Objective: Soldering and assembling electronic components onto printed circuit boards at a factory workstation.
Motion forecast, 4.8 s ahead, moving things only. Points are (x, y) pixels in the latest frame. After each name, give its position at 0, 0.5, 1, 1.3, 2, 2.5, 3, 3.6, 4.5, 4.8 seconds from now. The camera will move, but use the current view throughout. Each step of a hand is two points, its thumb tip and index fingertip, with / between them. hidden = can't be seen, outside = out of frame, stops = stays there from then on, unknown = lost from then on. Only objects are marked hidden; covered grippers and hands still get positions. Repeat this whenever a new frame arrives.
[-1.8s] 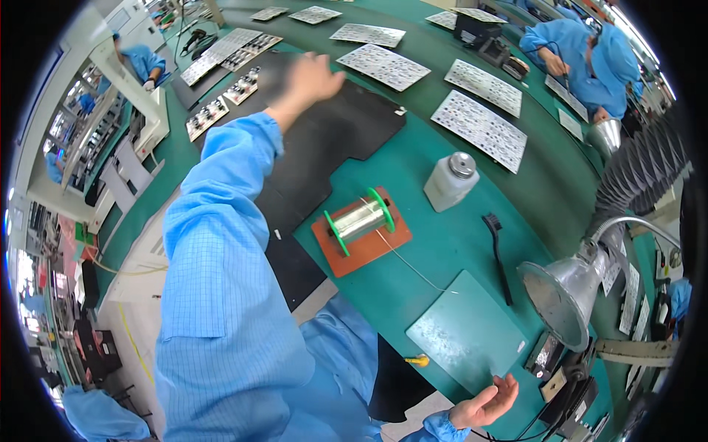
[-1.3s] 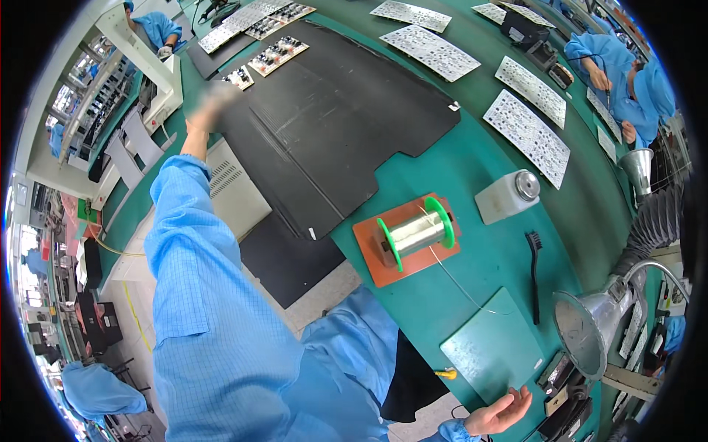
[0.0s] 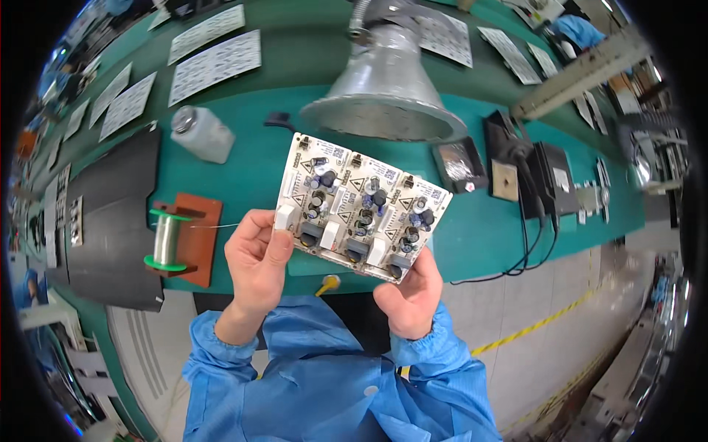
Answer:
small white circuit board with components: (360, 207) (361, 222) (397, 248) (404, 257) (407, 264) (411, 273) (376, 229) (362, 245) stops
black-handled soldering iron: (533, 182) (533, 182) (533, 182) (533, 182) (533, 182) (533, 182) (533, 182) (526, 174) (505, 223) (441, 226)
thin silver solder wire: (216, 227) (216, 227) (216, 227) (216, 227) (216, 227) (216, 227) (216, 227) (226, 224) (202, 179) (244, 203)
green solder spool on brown stand: (168, 239) (168, 239) (168, 239) (168, 239) (168, 239) (168, 239) (168, 239) (168, 239) (152, 235) (151, 231)
left hand: (286, 231)/(287, 214) (311, 238)/(351, 214) (350, 275)/(368, 236) (355, 240)/(373, 211) (362, 249)/(374, 218) (354, 247)/(366, 217) (360, 232)/(362, 217) (314, 222)/(315, 216) (202, 195)/(202, 193) (233, 213)/(235, 203)
right hand: (377, 290)/(394, 226) (392, 257)/(392, 243) (390, 261)/(394, 234) (417, 242)/(432, 214) (422, 247)/(436, 217) (407, 260)/(423, 234) (419, 245)/(437, 217) (545, 189)/(537, 176) (514, 243)/(519, 224) (440, 255)/(448, 234)

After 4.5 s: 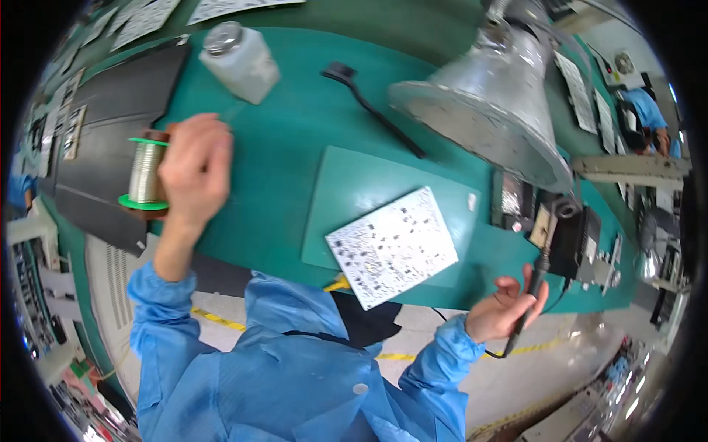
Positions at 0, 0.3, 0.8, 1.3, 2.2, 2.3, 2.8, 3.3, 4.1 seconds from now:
black-handled soldering iron: (537, 278) (488, 266) (503, 289) (496, 290) (490, 249) (491, 250) (491, 247) (482, 266) (491, 246)
thin silver solder wire: (227, 116) (270, 162) (290, 211) (285, 203) (276, 166) stops
left hand: (221, 136)/(223, 134) (256, 173)/(263, 162) (395, 292)/(412, 289) (385, 281)/(395, 284) (396, 217)/(393, 215) (397, 216)/(394, 214) (404, 213)/(398, 212) (397, 213)/(399, 211) (409, 209)/(408, 209)
right hand: (534, 299)/(543, 280) (466, 287)/(483, 270) (437, 309)/(461, 280) (436, 284)/(451, 284) (499, 260)/(495, 247) (499, 261)/(494, 244) (503, 256)/(496, 241) (481, 297)/(493, 268) (501, 260)/(497, 243)

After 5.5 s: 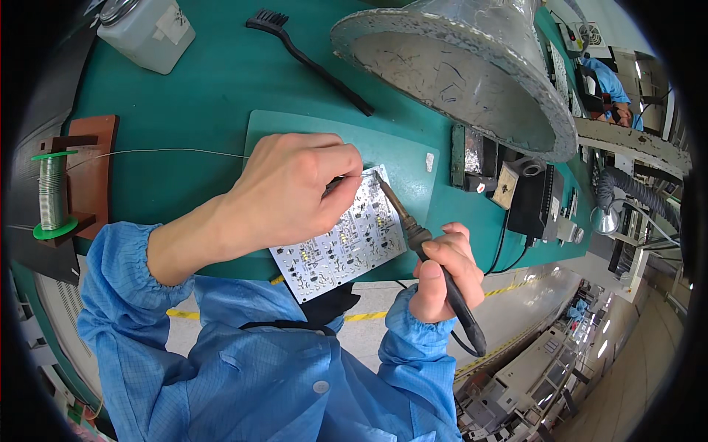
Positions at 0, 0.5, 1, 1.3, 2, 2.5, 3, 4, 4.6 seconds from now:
small white circuit board with components: (338, 234) (338, 234) (338, 234) (330, 232) (324, 228) (327, 228) (325, 229) (329, 230) (334, 230)
black-handled soldering iron: (426, 250) (420, 252) (428, 245) (388, 230) (414, 253) (419, 261) (417, 259) (424, 258) (468, 221)
thin silver solder wire: (186, 149) (184, 147) (174, 133) (150, 180) stops
left hand: (345, 178)/(347, 177) (355, 182)/(352, 183) (332, 176)/(332, 180) (325, 188)/(304, 186) (365, 191)/(369, 175) (365, 189)/(366, 176) (363, 190)/(366, 177) (365, 191)/(369, 175) (368, 196)/(374, 174)
right hand: (426, 265)/(429, 241) (423, 267)/(423, 245) (380, 281)/(424, 240) (298, 292)/(382, 226) (313, 311)/(421, 260) (419, 294)/(426, 265) (420, 286)/(422, 262) (408, 290)/(422, 265) (457, 230)/(471, 212)

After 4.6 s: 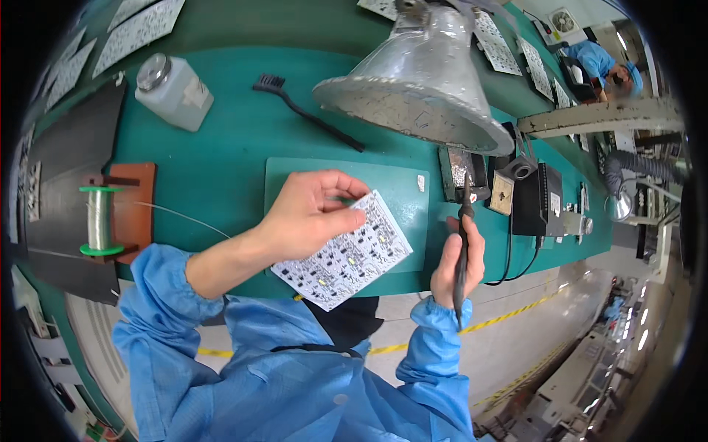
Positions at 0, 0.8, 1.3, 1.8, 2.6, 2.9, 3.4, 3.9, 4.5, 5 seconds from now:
small white circuit board with components: (342, 250) (405, 262) (400, 267) (392, 275) (81, 137) (141, 3) (195, 6) (180, 25) stops
small white circuit board with components: (34, 190) (34, 190) (34, 190) (34, 190) (34, 190) (34, 190) (34, 190) (34, 190) (34, 195) (45, 206)
black-handled soldering iron: (465, 230) (463, 286) (471, 251) (467, 248) (465, 260) (449, 249) (450, 251) (451, 259) (455, 245) (456, 248)
left hand: (364, 217)/(369, 200) (348, 254)/(362, 245) (356, 264)/(363, 238) (346, 267)/(358, 246) unknown
right hand: (455, 239)/(468, 221) (425, 308)/(432, 278) (443, 279)/(480, 249) (441, 280)/(474, 245) (437, 287)/(466, 259) (419, 270)/(449, 249) (420, 269)/(448, 249) (430, 262)/(455, 245) (437, 251)/(462, 235) (438, 252)/(463, 236)

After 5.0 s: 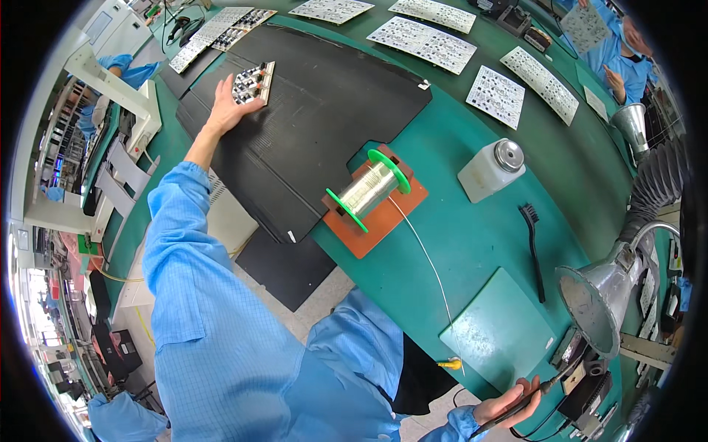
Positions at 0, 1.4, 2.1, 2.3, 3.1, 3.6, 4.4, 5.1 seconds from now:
small white circuit board with components: (253, 84) (503, 319) (534, 383) (533, 379) (527, 377) (526, 387) (495, 363) (495, 365)
black-handled soldering iron: (531, 396) (527, 406) (541, 405) (542, 402) (544, 408) (550, 414) (533, 381) (533, 390)
thin silver solder wire: (431, 263) (431, 263) (431, 263) (431, 263) (431, 263) (431, 263) (405, 268) (453, 253)
left hand: (261, 102)/(232, 74) (430, 405)/(446, 149) (504, 393)/(544, 321) (508, 381)/(543, 317) (502, 347)/(535, 328) (493, 356)/(513, 353) (439, 361)/(447, 359) (493, 339)/(494, 340)
right hand: (520, 391)/(540, 391) (497, 416)/(523, 408) (513, 391)/(532, 400) (511, 390)/(531, 397) (524, 396)/(536, 403) (525, 405)/(545, 410) (503, 380)/(530, 375) (534, 408)/(541, 387)

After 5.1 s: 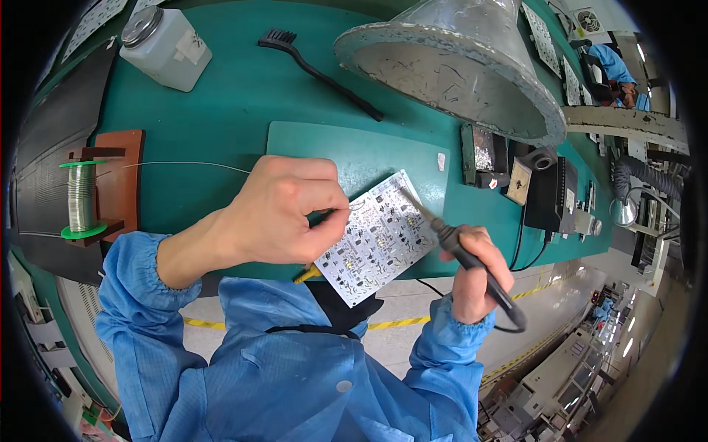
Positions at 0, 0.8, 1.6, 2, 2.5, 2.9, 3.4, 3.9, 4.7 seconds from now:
small white circuit board with components: (374, 238) (374, 238) (374, 238) (374, 238) (374, 238) (370, 238) (380, 242) (372, 214) (379, 213)
black-handled soldering iron: (456, 243) (448, 235) (444, 270) (422, 268) (419, 273) (442, 229) (440, 242) (440, 238) (426, 268)
thin silver solder wire: (199, 162) (191, 161) (193, 165) (194, 164) (192, 166) (183, 200) stops
left hand: (338, 213)/(337, 214) (341, 213)/(334, 217) (339, 209)/(339, 210) (340, 211)/(336, 213) (338, 211)/(339, 213) (328, 214)/(320, 214) (355, 226)/(362, 211) (359, 191)/(363, 177) (363, 197)/(362, 176)
right hand: (475, 269)/(468, 232) (453, 245)/(453, 230) (452, 291)/(456, 269) (425, 281)/(430, 265) (421, 283)/(426, 269) (413, 251)/(445, 226) (394, 257)/(451, 243) (395, 259)/(439, 238) (416, 298)/(432, 272)

